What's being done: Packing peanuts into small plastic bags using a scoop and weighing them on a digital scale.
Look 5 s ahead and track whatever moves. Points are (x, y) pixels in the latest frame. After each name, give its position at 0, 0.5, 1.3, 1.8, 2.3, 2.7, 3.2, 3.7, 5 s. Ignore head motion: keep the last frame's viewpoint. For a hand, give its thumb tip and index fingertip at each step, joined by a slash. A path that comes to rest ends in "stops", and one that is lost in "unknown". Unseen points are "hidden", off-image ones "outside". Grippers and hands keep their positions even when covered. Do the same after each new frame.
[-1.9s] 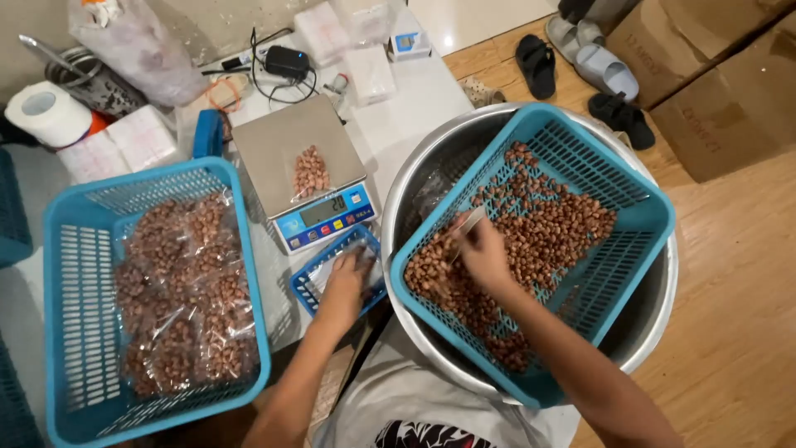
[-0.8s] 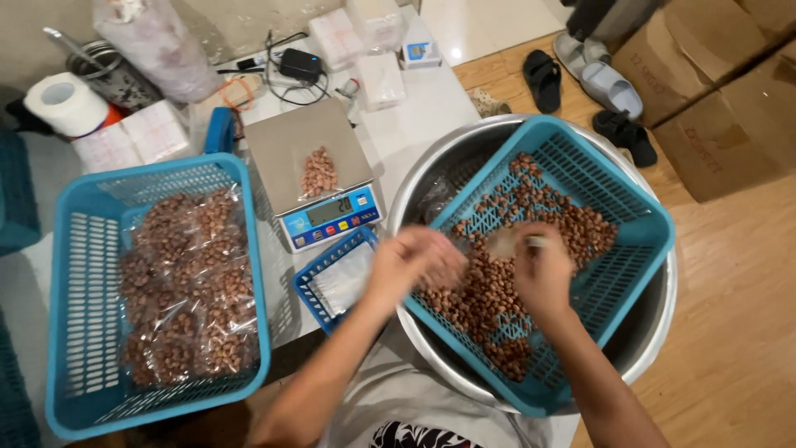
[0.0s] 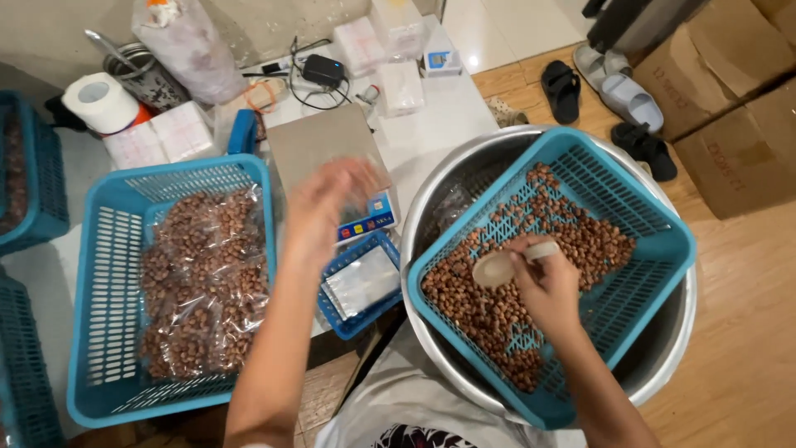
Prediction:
cream plastic scoop: (507, 264) (496, 265) (496, 269) (501, 268) (479, 237) (459, 265) (542, 247) (533, 255) (478, 263)
small clear peanut bag: (352, 187) (478, 329) (333, 183) (328, 183) (328, 183) (328, 183) (328, 183) (328, 183) hidden
small clear peanut bag: (338, 174) (337, 176) (268, 162) (233, 155) hidden hidden hidden hidden hidden
small clear peanut bag: hidden hidden hidden hidden hidden hidden (465, 277) (467, 280) (330, 181)
left hand: (352, 168)/(354, 163) (476, 307)/(489, 290) (326, 164)/(328, 161) (233, 152)/(214, 135) (327, 251)/(329, 237) (365, 266)/(368, 267) (471, 284)/(466, 259) (471, 265)/(471, 255) (359, 269)/(368, 260)
right hand: (513, 253)/(515, 250) (502, 257)/(513, 254) (504, 260)/(507, 260) (509, 265)/(517, 255) (471, 234)/(474, 229) (456, 265)/(463, 258) (549, 240)/(567, 238) (546, 250)/(539, 250) (476, 268)/(482, 261)

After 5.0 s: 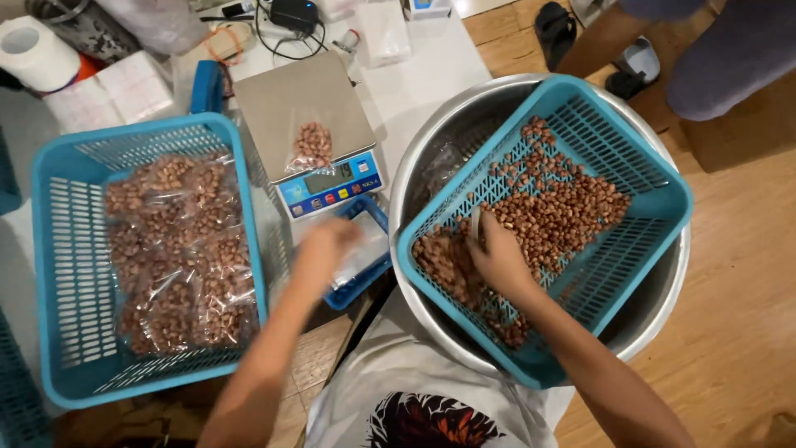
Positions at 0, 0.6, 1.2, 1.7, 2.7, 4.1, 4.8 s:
cream plastic scoop: (473, 233) (514, 216) (543, 231) (544, 241) (546, 230) (521, 255) (475, 203)
small clear peanut bag: (311, 143) (311, 143) (311, 143) (311, 143) (311, 143) (242, 123) hidden
small clear peanut bag: hidden (427, 241) (372, 188) (404, 208) (470, 249) (305, 152) (305, 152)
left hand: (348, 243)/(357, 232) (426, 235)/(424, 225) (379, 181)/(381, 180) (469, 293)/(478, 267) (458, 203)/(472, 206) (234, 115)/(210, 96) (355, 264)/(357, 258)
right hand: (471, 239)/(477, 230) (524, 208)/(537, 199) (561, 220)/(569, 231) (556, 231)/(570, 234) (553, 225)/(568, 221) (531, 255)/(544, 249) (469, 207)/(471, 199)

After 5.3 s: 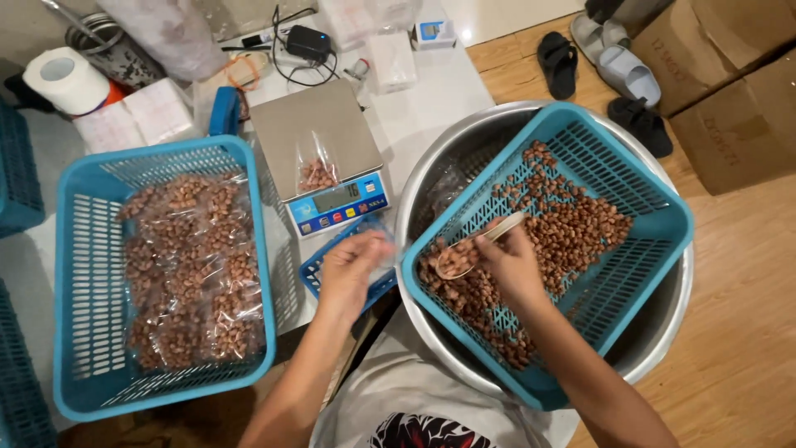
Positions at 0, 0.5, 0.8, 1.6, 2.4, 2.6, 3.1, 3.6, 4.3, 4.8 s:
cream plastic scoop: (475, 246) (544, 249) (550, 238) (470, 259) (543, 254) (553, 255) (524, 260) (485, 252) (472, 264) (530, 201)
small clear peanut bag: (316, 168) (316, 168) (316, 168) (255, 126) (475, 300) (401, 238) (310, 163) stops
small clear peanut bag: (377, 243) (507, 274) (499, 288) (307, 168) (307, 168) (307, 168) (253, 127) (451, 313) (456, 337) (168, 336)
left hand: (378, 241)/(380, 233) (500, 277)/(497, 246) (497, 280)/(497, 267) (244, 123)/(206, 92) (470, 288)/(479, 270) (408, 229)/(422, 235) (269, 122)/(243, 100) (435, 274)/(456, 267) (450, 300)/(468, 302) (151, 343)/(142, 332)
right hand: (480, 237)/(490, 229) (552, 241)/(550, 248) (564, 226)/(581, 219) (471, 260)/(470, 245) (553, 245)/(576, 244) (563, 245)/(584, 245) (537, 251)/(544, 254) (494, 244)/(506, 244) (477, 255)/(491, 247) (536, 197)/(543, 189)

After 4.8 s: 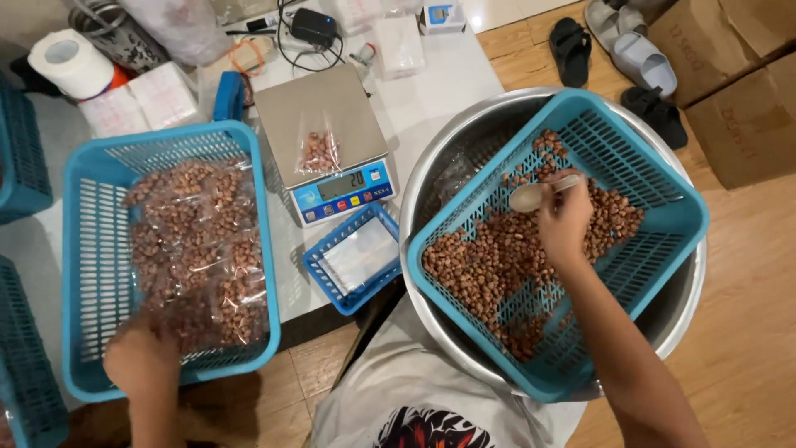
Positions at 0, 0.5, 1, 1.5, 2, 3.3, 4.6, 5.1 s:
cream plastic scoop: (540, 193) (462, 237) (498, 230) (551, 237) (501, 276) (498, 259) (511, 245) (555, 241)
small clear peanut bag: (318, 149) (318, 149) (318, 149) (318, 149) hidden (445, 323) (150, 347) (150, 347)
small clear peanut bag: (174, 324) (152, 334) (152, 334) (152, 334) (152, 334) (152, 334) hidden hidden
small clear peanut bag: hidden hidden (423, 244) (486, 274) (314, 144) (317, 154) stops
small clear peanut bag: hidden hidden hidden hidden hidden hidden (392, 230) (509, 270)
left hand: (158, 330)/(149, 319) (379, 271)/(390, 253) (414, 245)/(408, 231) (488, 263)/(484, 244) (299, 131)/(300, 128) (444, 292)/(463, 295) (389, 223)/(396, 226) (496, 258)/(501, 242)
right hand: (546, 189)/(554, 180) (459, 235)/(468, 229) (502, 222)/(515, 219) (568, 234)/(569, 247) (508, 263)/(505, 260) (505, 250)/(519, 245) (524, 239)/(531, 235) (557, 230)/(568, 233)

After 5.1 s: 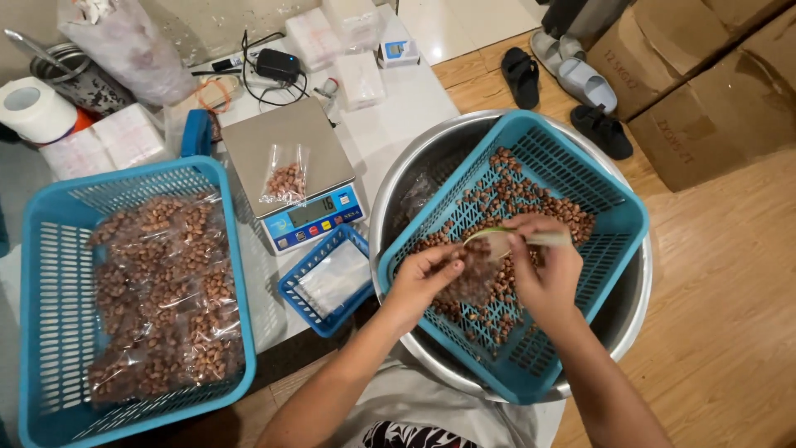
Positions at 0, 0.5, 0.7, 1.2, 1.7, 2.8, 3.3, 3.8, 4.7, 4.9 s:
cream plastic scoop: (510, 240) (507, 227) (501, 228) (497, 238) (453, 253) (477, 258) (461, 245) (471, 242) (497, 234) (488, 243)
small clear peanut bag: (285, 178) (285, 178) (285, 178) (236, 140) (416, 302) (277, 189) stops
small clear peanut bag: (474, 273) (442, 280) (328, 215) (281, 187) (281, 187) (74, 293) hidden hidden hidden hidden
small clear peanut bag: hidden hidden hidden hidden hidden hidden hidden (336, 288) (428, 269) (448, 272)
left hand: (461, 262)/(465, 248) (445, 270)/(446, 255) (332, 188)/(326, 191) (250, 136)/(205, 108) (414, 286)/(421, 267) (108, 275)/(100, 270) (290, 302)/(297, 284) (347, 296)/(353, 290) (442, 277)/(448, 259) (461, 264)/(462, 243)
right hand: (510, 230)/(520, 231) (520, 214)/(534, 211) (513, 216)/(529, 213) (509, 226)/(520, 222) (459, 247)/(458, 258) (482, 250)/(480, 247) (457, 247)/(456, 227) (480, 296)/(477, 282) (496, 233)/(503, 220) (492, 231)/(499, 231)

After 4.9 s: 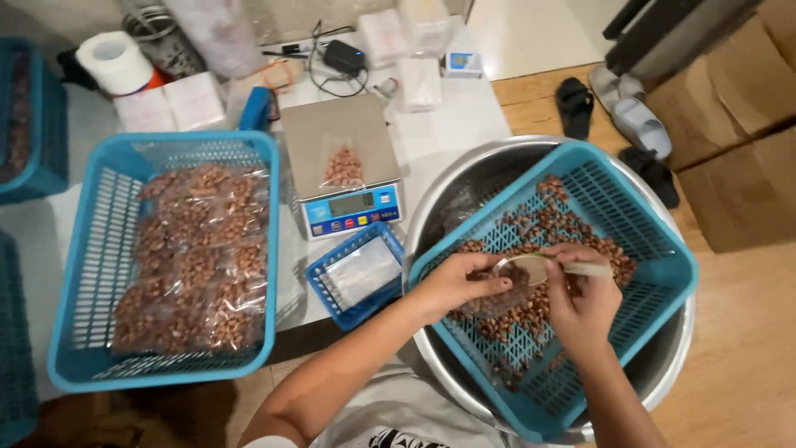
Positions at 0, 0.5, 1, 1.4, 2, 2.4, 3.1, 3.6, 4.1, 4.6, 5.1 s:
cream plastic scoop: (545, 269) (551, 267) (548, 264) (541, 270) (527, 242) (485, 242) (495, 259) (542, 272) (516, 258) stops
small clear peanut bag: (343, 165) (343, 165) (307, 140) (385, 245) (209, 313) hidden hidden hidden hidden hidden hidden
small clear peanut bag: (498, 290) (442, 249) (350, 165) (350, 165) (350, 165) (350, 165) (350, 165) (350, 165) (326, 137) (303, 111) (440, 317)
small clear peanut bag: hidden hidden hidden hidden hidden hidden (404, 254) (492, 303) (366, 184) (334, 174) (334, 174)
left hand: (511, 285)/(511, 264) (448, 231)/(449, 224) (317, 130)/(301, 117) (391, 231)/(400, 236) (216, 324)/(223, 289) (283, 302)/(281, 284) (408, 252)/(408, 243) (493, 290)/(496, 269) (361, 164)/(363, 167) (311, 111)/(290, 89) (440, 300)/(456, 274)
right hand: (551, 258)/(559, 259) (562, 257)/(577, 256) (559, 256)/(573, 256) (552, 265)/(568, 258) (536, 237)/(544, 225) (486, 241)/(489, 226) (506, 250)/(511, 247) (550, 260)/(558, 261) (530, 249)/(536, 246) (527, 248)/(534, 245) (523, 269)/(531, 269)

